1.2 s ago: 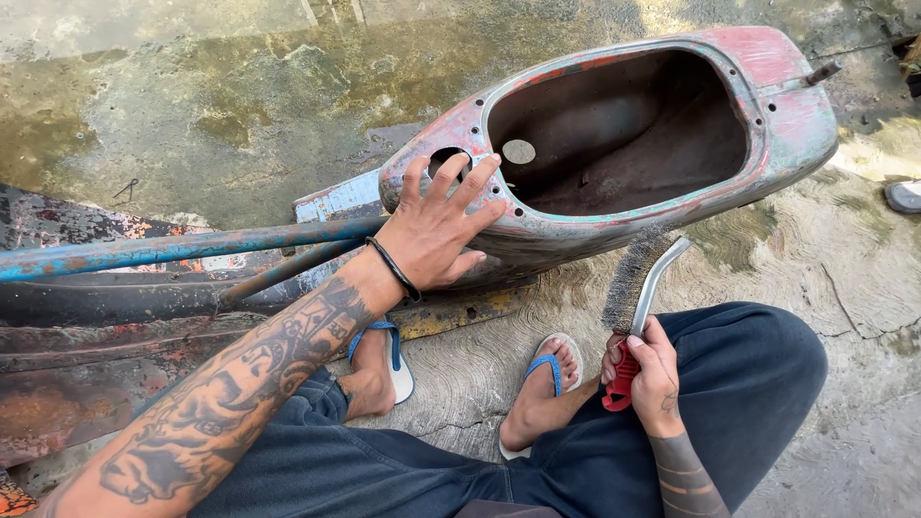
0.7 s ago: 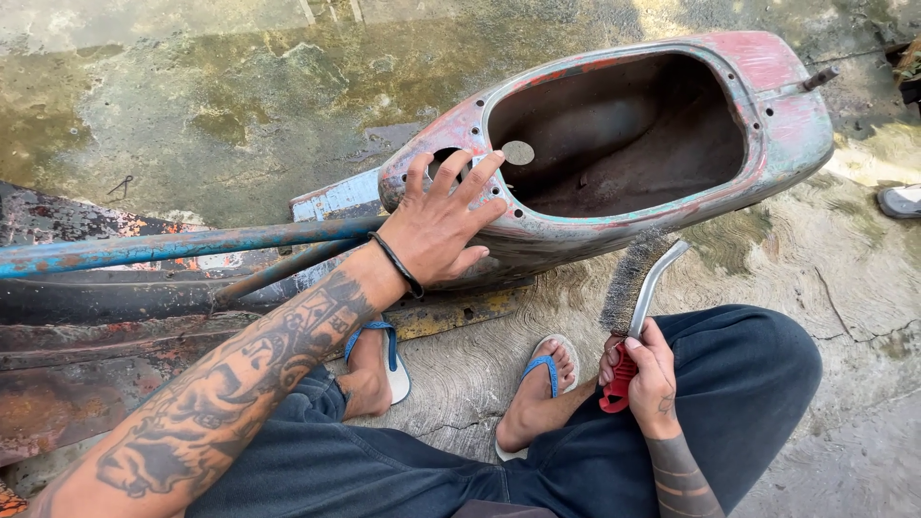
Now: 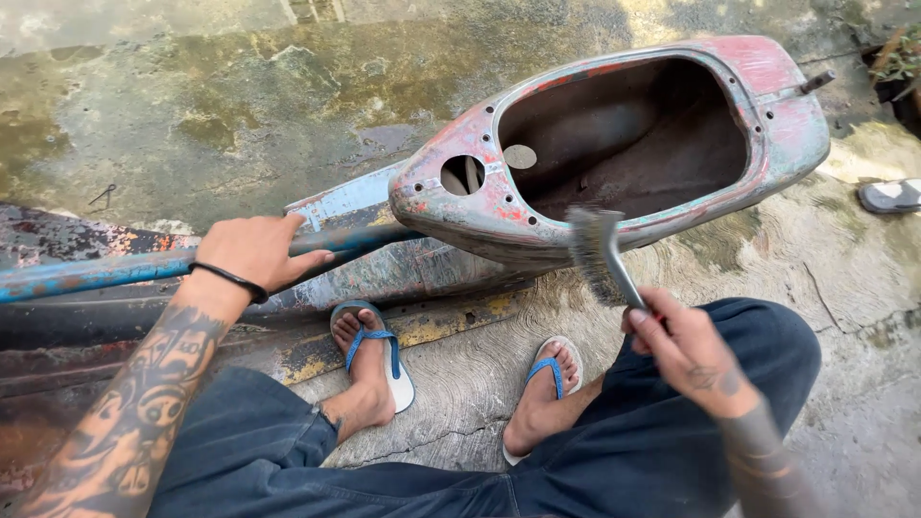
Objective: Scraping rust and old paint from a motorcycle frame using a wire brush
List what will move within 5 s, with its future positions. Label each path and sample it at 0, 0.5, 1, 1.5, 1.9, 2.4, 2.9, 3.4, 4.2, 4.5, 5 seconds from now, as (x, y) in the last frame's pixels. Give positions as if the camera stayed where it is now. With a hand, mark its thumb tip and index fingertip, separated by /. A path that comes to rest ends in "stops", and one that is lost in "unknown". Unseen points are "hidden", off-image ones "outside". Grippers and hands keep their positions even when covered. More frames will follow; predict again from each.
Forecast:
wire brush with red handle: (625, 285) (583, 233) (554, 224) (555, 220) (542, 216) (532, 204) (537, 209) (532, 204) (523, 197) (478, 173) (492, 184)
left hand: (330, 256)/(301, 216) (333, 256)/(296, 248) (327, 254)/(307, 238) stops
right hand: (637, 316)/(627, 312) (653, 264)/(587, 226) (610, 253)/(552, 213) (612, 250)/(550, 209) (601, 243)/(543, 202) (580, 237)/(527, 194) (587, 235)/(534, 193) (581, 230)/(528, 193) (564, 226)/(515, 186) (520, 210)/(478, 169) (534, 211)/(493, 169)

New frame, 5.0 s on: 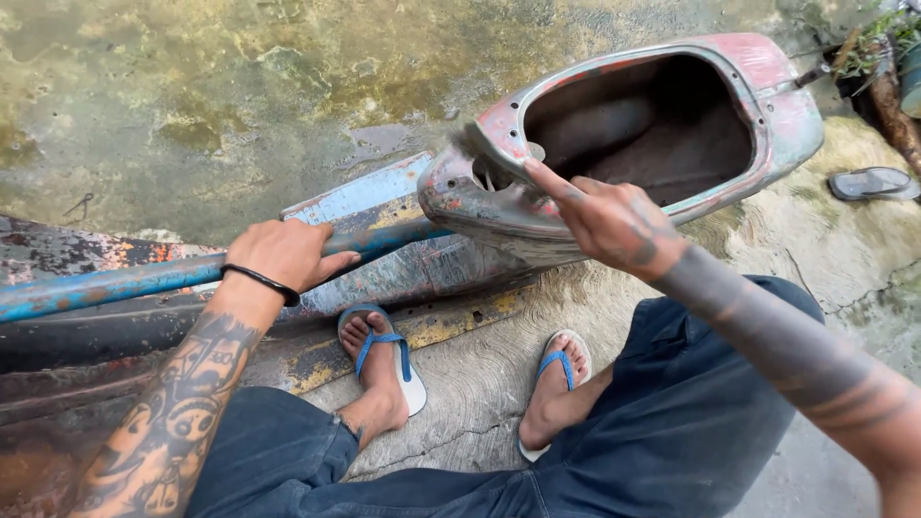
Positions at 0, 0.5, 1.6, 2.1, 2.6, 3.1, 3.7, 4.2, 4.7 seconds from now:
wire brush with red handle: (527, 177) (555, 194) (509, 175) (513, 164) (522, 183) (551, 184) (510, 178) (515, 172) (749, 153)
right hand: (569, 204)/(530, 162) (594, 218)/(552, 178) (565, 215)/(519, 169) (553, 202)/(513, 160) (571, 215)/(528, 172) (587, 219)/(546, 175) (564, 211)/(518, 174) (556, 207)/(517, 166) (752, 178)/(766, 125)

